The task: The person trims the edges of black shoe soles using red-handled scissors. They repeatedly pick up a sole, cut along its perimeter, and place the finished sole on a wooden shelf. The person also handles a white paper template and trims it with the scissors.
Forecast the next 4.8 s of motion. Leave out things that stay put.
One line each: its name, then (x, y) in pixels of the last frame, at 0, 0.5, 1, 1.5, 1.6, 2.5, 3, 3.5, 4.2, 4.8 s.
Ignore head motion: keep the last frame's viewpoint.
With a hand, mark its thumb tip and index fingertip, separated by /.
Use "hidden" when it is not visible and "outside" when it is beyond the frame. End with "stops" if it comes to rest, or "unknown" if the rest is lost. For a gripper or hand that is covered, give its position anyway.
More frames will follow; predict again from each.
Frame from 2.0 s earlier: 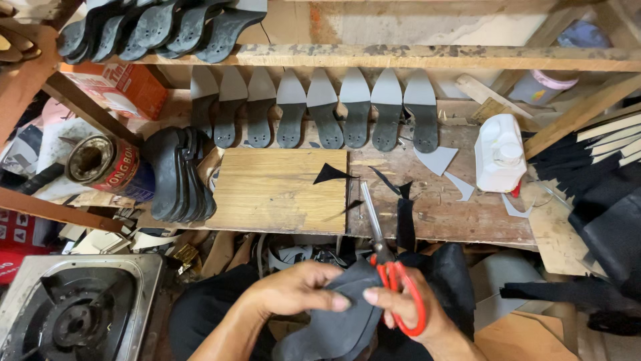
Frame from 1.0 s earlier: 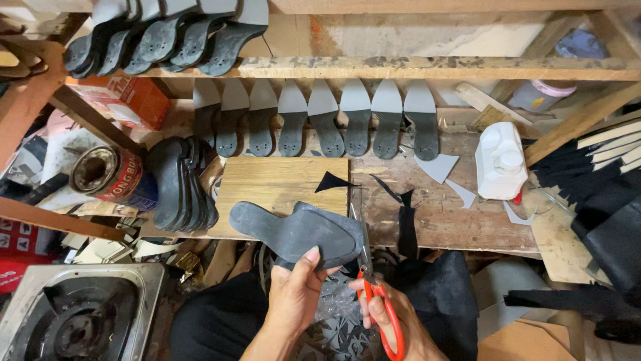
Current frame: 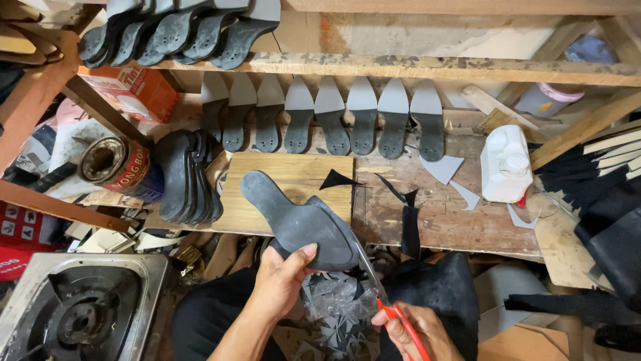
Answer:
red-handled scissors: (383, 299) (380, 294) (387, 294) (381, 296) (383, 298) (417, 212) stops
black sole with fabric-covered toe: (298, 223) (306, 227) (305, 228) (321, 244) (321, 244) (339, 261) (353, 278) (353, 274) (365, 272) (358, 278)
left hand: (311, 247)/(321, 235) (319, 259)/(329, 246) (313, 265)/(321, 247) (324, 289)/(336, 271) (324, 290)/(336, 274) (317, 277)/(337, 249) (317, 265)/(328, 215) (340, 293)/(325, 232) (351, 290)/(342, 243) (346, 272)/(347, 256)
right hand: (392, 320)/(381, 323) (388, 314)/(376, 315) (406, 313)/(382, 318) (396, 316)/(376, 318) (398, 317)/(382, 320) (417, 228)/(436, 219) (370, 290)/(371, 275) (384, 284)/(384, 262) (395, 262)/(391, 261) (396, 264)/(398, 244)

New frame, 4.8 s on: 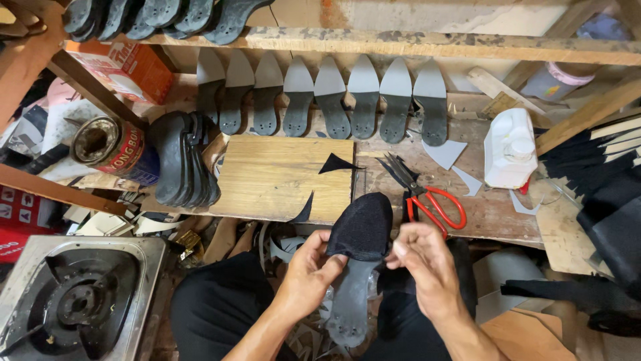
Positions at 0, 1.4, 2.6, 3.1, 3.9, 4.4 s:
red-handled scissors: (418, 192) (418, 192) (421, 192) (400, 249) (369, 244) (374, 274)
black sole with fabric-covered toe: (357, 263) (357, 273) (319, 194) (332, 195) (350, 240) (354, 245)
left hand: (345, 257)/(346, 241) (342, 262)/(343, 268) (294, 229)/(285, 207) (310, 224)/(305, 212) (346, 268)/(334, 239) (343, 267)/(334, 238)
right hand: (394, 249)/(397, 229) (381, 257)/(378, 257) (443, 218)/(441, 201) (384, 272)/(402, 266) (364, 254)/(377, 244) (368, 288)/(375, 278)

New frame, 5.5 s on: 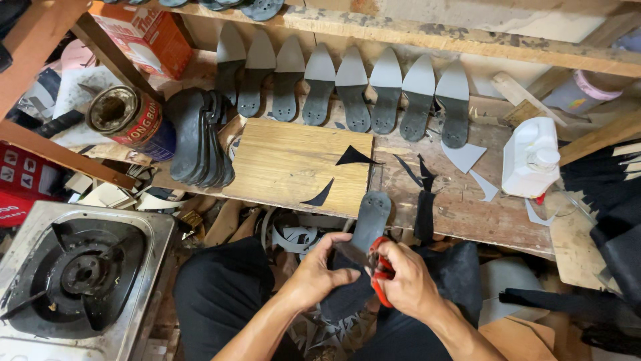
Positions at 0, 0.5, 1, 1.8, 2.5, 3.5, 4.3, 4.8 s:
red-handled scissors: (379, 266) (387, 266) (414, 283) (424, 283) (398, 264) (431, 257) (428, 259) (422, 260)
black sole with fabric-covered toe: (359, 253) (351, 252) (338, 236) (344, 241) (357, 252) (346, 234) (345, 231) (352, 234)
left hand: (356, 277)/(353, 239) (345, 268)/(344, 253) (336, 253)/(333, 227) (343, 260)/(343, 236) (357, 270)/(360, 251) (346, 252)/(344, 236) (344, 250)/(341, 234) (351, 252)/(352, 236)
right hand: (374, 275)/(376, 252) (375, 277)/(385, 255) (405, 311)/(416, 277) (414, 309)/(426, 268) (386, 269)/(388, 254) (434, 282)/(443, 242) (430, 288)/(437, 243) (425, 288)/(435, 248)

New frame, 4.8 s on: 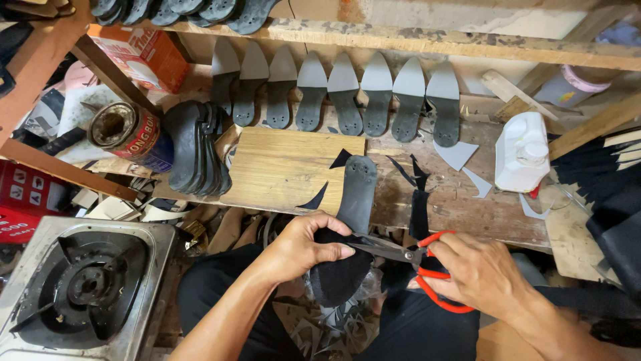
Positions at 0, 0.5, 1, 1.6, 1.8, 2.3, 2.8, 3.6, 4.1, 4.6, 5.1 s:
red-handled scissors: (419, 259) (425, 259) (420, 266) (415, 267) (413, 268) (417, 268) (418, 275) (413, 277) (407, 274) stops
black sole with fabric-covered toe: (348, 236) (350, 234) (345, 245) (343, 242) (343, 243) (348, 247) (350, 265) (357, 265) (362, 261) stops
left hand: (348, 253)/(349, 237) (343, 251)/(348, 221) (343, 264)/(343, 246) (332, 252)/(328, 234) (330, 240)/(328, 236) (330, 255)/(336, 238) (335, 273)/(344, 266) (343, 271)/(352, 264) (346, 267)/(361, 242) (347, 278)/(363, 238) (347, 277)/(366, 238)
right hand: (423, 286)/(431, 246) (431, 284)/(438, 246) (425, 291)/(435, 255) (421, 291)/(430, 259) (418, 292)/(424, 258) (420, 294)/(427, 256) (425, 303)/(432, 266) (421, 305)/(427, 268) (411, 303)/(418, 260) stops

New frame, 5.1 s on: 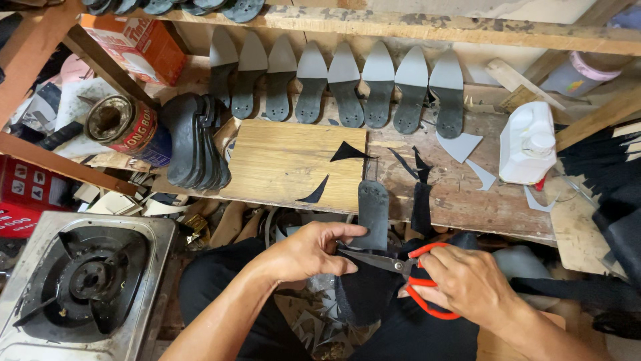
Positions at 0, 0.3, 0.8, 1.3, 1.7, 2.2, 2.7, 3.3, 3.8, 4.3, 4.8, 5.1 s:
red-handled scissors: (406, 268) (407, 266) (403, 267) (408, 268) (450, 195) (439, 177) stops
black sole with fabric-covered toe: (368, 256) (371, 255) (377, 258) (373, 257) (359, 249) (373, 228) (382, 243) (354, 219) (357, 245) (234, 148) (194, 135) (179, 137)
left hand: (348, 271)/(367, 232) (351, 271)/(368, 233) (357, 276)/(376, 238) (353, 273)/(372, 232) (343, 263)/(344, 211) (359, 234)/(361, 211) (360, 247)/(367, 244) (348, 236)/(353, 222) (340, 228)/(351, 242) (222, 132)/(210, 120) (209, 135)/(176, 105) (315, 157)/(301, 129)
right hand: (412, 293)/(421, 253) (413, 293)/(421, 254) (413, 289)/(416, 255) (415, 290)/(425, 261) (439, 208)/(466, 191) (370, 237)/(368, 227) (393, 257)/(380, 248) (402, 207)/(382, 210) (366, 214)/(365, 214) (369, 177)/(369, 167) (367, 182)/(368, 175) (365, 182)/(365, 176)

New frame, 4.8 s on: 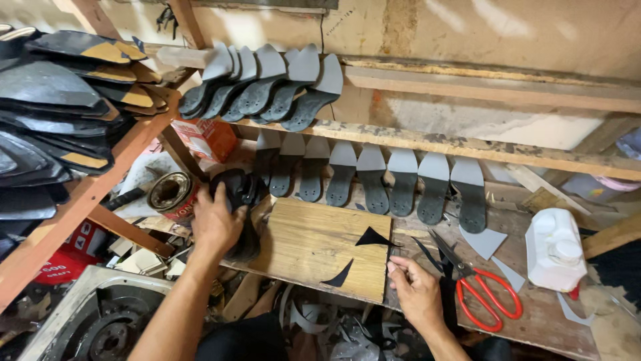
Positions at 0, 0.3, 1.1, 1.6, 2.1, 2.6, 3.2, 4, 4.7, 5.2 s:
black sole with grey toe: (262, 84) (262, 84) (262, 84) (262, 84) (262, 84) (262, 84) (262, 84) (262, 86) (351, 89) (458, 286)
black leather-like sheet: (481, 351) (481, 351) outside (420, 343) (377, 338) (423, 326) (422, 339) (418, 342) stops
left hand: (246, 208)/(224, 180) (341, 238)/(329, 210) (350, 242)/(341, 222) (356, 289)/(375, 326) (349, 312)/(354, 309) (353, 305)/(362, 292) (364, 278)/(377, 275) (383, 287)/(390, 279) (381, 275)/(386, 276) (380, 325)/(379, 332)
right hand: (390, 267)/(390, 259) (387, 266)/(388, 260) outside/(438, 348) (429, 339)/(429, 324) outside/(419, 329) outside/(539, 348) (428, 271)/(430, 250) (234, 118)/(248, 87) (383, 131)/(385, 92) (516, 330)/(500, 300)

